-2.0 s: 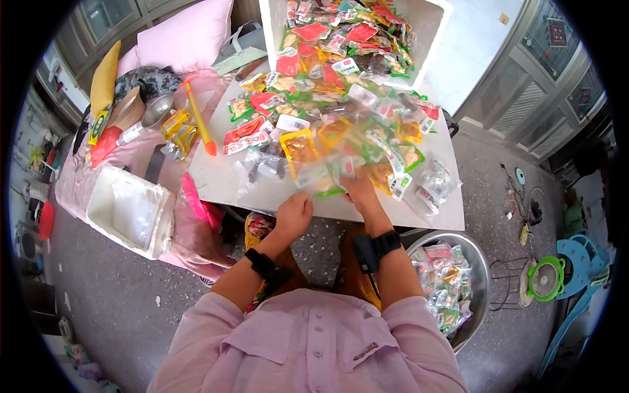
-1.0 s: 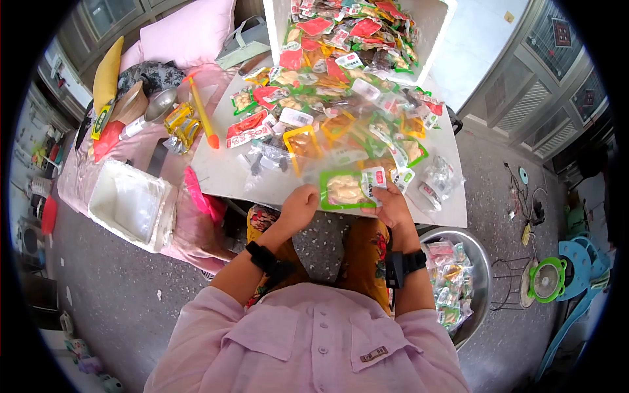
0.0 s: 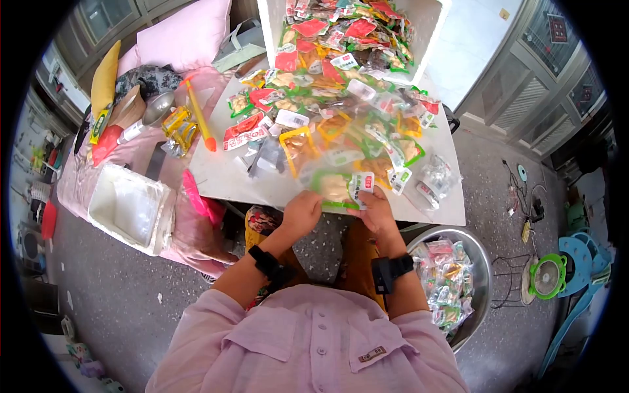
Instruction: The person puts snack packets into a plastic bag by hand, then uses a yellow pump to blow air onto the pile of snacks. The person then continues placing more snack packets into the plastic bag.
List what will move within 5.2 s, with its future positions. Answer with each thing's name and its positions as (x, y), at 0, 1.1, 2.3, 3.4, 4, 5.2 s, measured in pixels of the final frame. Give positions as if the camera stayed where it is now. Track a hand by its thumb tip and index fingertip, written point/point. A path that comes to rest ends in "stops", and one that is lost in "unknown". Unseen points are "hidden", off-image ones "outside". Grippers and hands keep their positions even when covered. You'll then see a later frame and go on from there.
clear zip plastic bag: (285, 179) (290, 171) (289, 177) (285, 182) (282, 183) (296, 187)
green-edged snack packet: (343, 189) (307, 178) (305, 180) (280, 184) (275, 183) (294, 183)
green-edged snack packet: (401, 148) (403, 146) (363, 197) (309, 192) (289, 187) (303, 189)
left hand: (319, 203)/(320, 201) (320, 202)/(320, 199) (320, 198)/(318, 196) (326, 204)/(325, 201) (320, 210)/(319, 208) (268, 175)/(265, 167)
right hand: (360, 193)/(357, 185) (386, 169)/(394, 162) (394, 199)/(390, 195) (332, 206)/(332, 209) (318, 198)/(315, 198) (328, 192)/(324, 193)

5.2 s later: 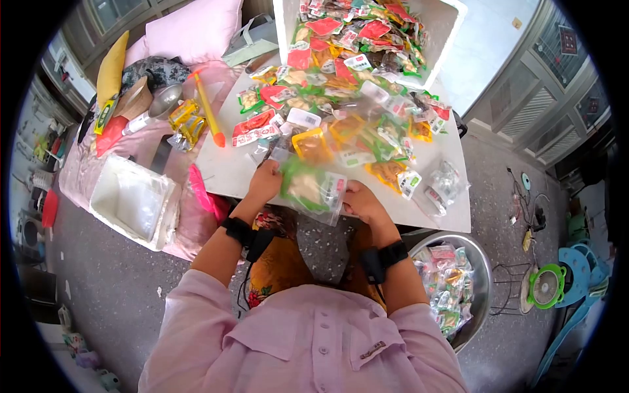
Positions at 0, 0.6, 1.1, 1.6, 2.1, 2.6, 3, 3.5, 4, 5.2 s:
green-edged snack packet: (314, 191) (305, 193) (300, 196) (299, 197) (299, 197) (299, 197) (299, 197) (299, 197) (296, 195) hidden
green-edged snack packet: (387, 140) (387, 140) (387, 140) (387, 140) (385, 146) (397, 178) (377, 211) (361, 205) (377, 211) (307, 190)
left hand: (278, 174)/(275, 166) (339, 214)/(332, 200) (333, 285)/(339, 273) (306, 325)/(326, 323) (320, 320)/(328, 316) (353, 263)/(362, 235) (370, 224)/(377, 209) (361, 212)/(367, 199) (331, 226)/(325, 202) (325, 222)/(326, 216)
right hand: (338, 195)/(334, 194) (332, 200)/(329, 202) (339, 196)/(337, 196) (388, 158)/(391, 154) (392, 161)/(392, 154) (424, 177)/(422, 171) (406, 185)/(399, 184) (377, 228)/(374, 216) (397, 224)/(394, 218) (332, 198)/(332, 196)

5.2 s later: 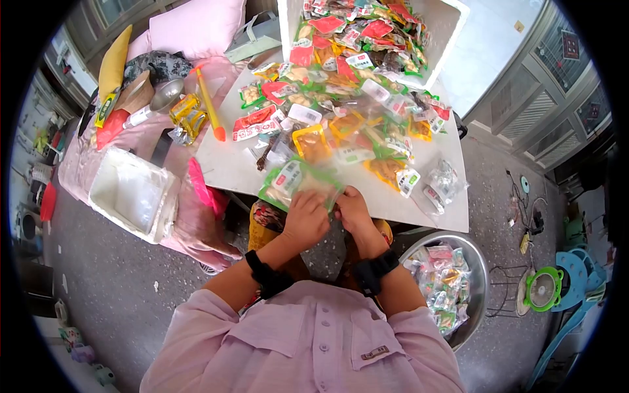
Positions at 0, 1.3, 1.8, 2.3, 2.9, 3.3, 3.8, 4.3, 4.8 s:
clear zip plastic bag: (298, 186) (338, 209) (371, 224) (457, 266) (438, 291) hidden hidden hidden hidden
green-edged snack packet: (306, 185) (334, 219) (371, 234) (450, 273) (435, 294) hidden hidden hidden hidden
left hand: (324, 217)/(324, 211) (304, 178)/(320, 176) (332, 199)/(345, 194) (312, 223)/(317, 220) (300, 226)/(303, 224) (288, 217)/(292, 215) (152, 201)/(141, 197) (147, 205)/(144, 203) (144, 202)/(145, 207)
right hand: (331, 194)/(331, 191) (373, 199)/(372, 192) (401, 224)/(401, 222) (469, 278)/(470, 277) (449, 293)/(449, 293) (423, 287)/(424, 285) (379, 237)/(383, 231) (375, 239)/(378, 234) (374, 238)/(376, 234)

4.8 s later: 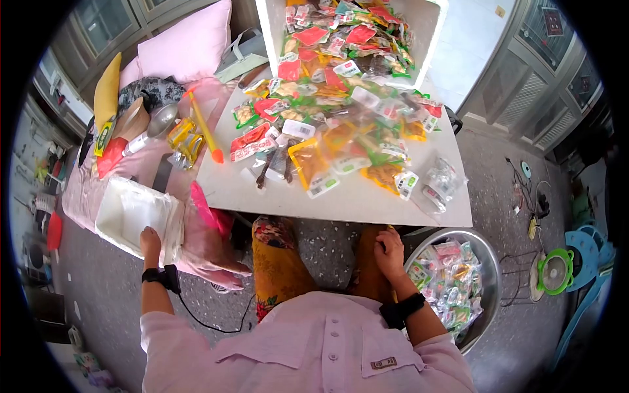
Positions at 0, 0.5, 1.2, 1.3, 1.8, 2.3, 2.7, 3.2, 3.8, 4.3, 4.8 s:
clear zip plastic bag: (141, 215) (226, 199) (295, 214) (295, 213) (295, 210) (294, 203) (254, 170) (250, 180) (287, 181) (306, 180) (303, 187)
yellow-edged snack packet: (312, 166) (312, 166) (312, 166) (312, 166) (312, 166) (312, 166) (311, 165) (311, 177) (362, 197) (366, 202) (360, 211)
left hand: (151, 228)/(151, 232) (238, 209)/(239, 213) (332, 237)/(323, 225) (333, 237)/(324, 226) (328, 229)/(325, 229) (313, 221)/(309, 221) (265, 203)/(263, 203) (280, 200)/(277, 200) (325, 205)/(322, 204) (333, 202)/(330, 201) (336, 204)/(335, 199)
right hand: (378, 244)/(379, 240) (360, 236)/(360, 231) (328, 220)/(326, 223) (328, 219)/(326, 223) (332, 217)/(329, 223) (326, 215)/(325, 218) (302, 204)/(309, 191) (318, 203)/(323, 189) (390, 195)/(390, 190) (385, 205)/(390, 194) (373, 208)/(374, 195)

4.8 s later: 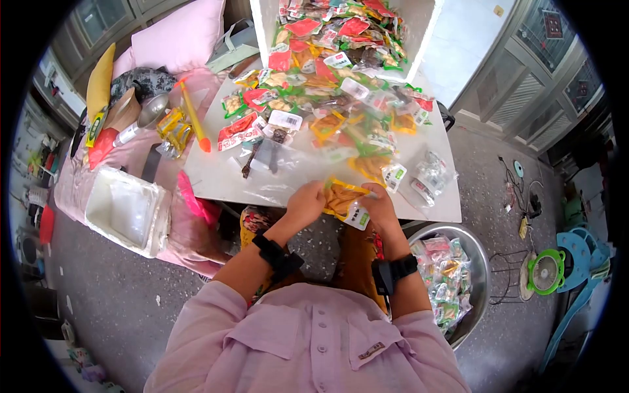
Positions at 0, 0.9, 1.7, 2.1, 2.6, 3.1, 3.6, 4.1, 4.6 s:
yellow-edged snack packet: (346, 202) (312, 176) (302, 173) (302, 177) (304, 179) (301, 180) (298, 175) stops
yellow-edged snack packet: (378, 171) (378, 171) (379, 167) (359, 200) (346, 210) (314, 197) (293, 190) stops
left hand: (321, 195)/(320, 189) (325, 201)/(328, 193) (318, 199)/(318, 190) (324, 196)/(324, 189) (329, 197)/(329, 192) (326, 204)/(327, 198) (323, 204)/(323, 200) (322, 176)/(319, 167) (328, 132)/(327, 127)
right hand: (359, 199)/(360, 187) (337, 188)/(338, 182) (385, 179)/(387, 176) (381, 198)/(380, 197) (359, 198)/(358, 197) (343, 196)/(342, 195) (331, 192)/(329, 190) (337, 195)/(338, 191) (350, 187)/(350, 184)

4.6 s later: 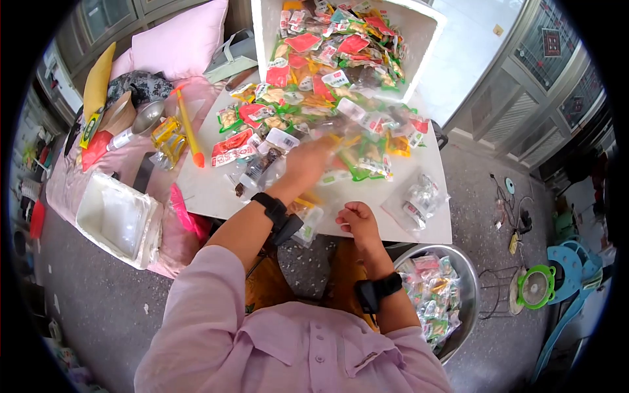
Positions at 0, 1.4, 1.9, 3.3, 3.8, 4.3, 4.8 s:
clear zip plastic bag: (295, 210) (295, 210) (289, 207) (289, 211) (297, 214) (301, 217) (306, 217)
yellow-edged snack packet: (301, 219) (301, 219) (284, 216) stops
yellow-edged snack packet: (334, 154) (359, 224) (354, 239) (300, 212) (308, 211) (310, 214) (315, 212)
left hand: (324, 155)/(323, 150) (346, 262)/(348, 251) (313, 239)/(307, 228) (312, 240)/(310, 236) (316, 248)/(313, 245) (296, 253)/(303, 244) (306, 248)/(310, 240)
right hand: (344, 211)/(344, 207) (371, 233)/(368, 220) (365, 247)/(363, 235) (321, 232)/(320, 232) (324, 233)/(324, 234) (346, 235)/(349, 221) (342, 233)/(341, 225)

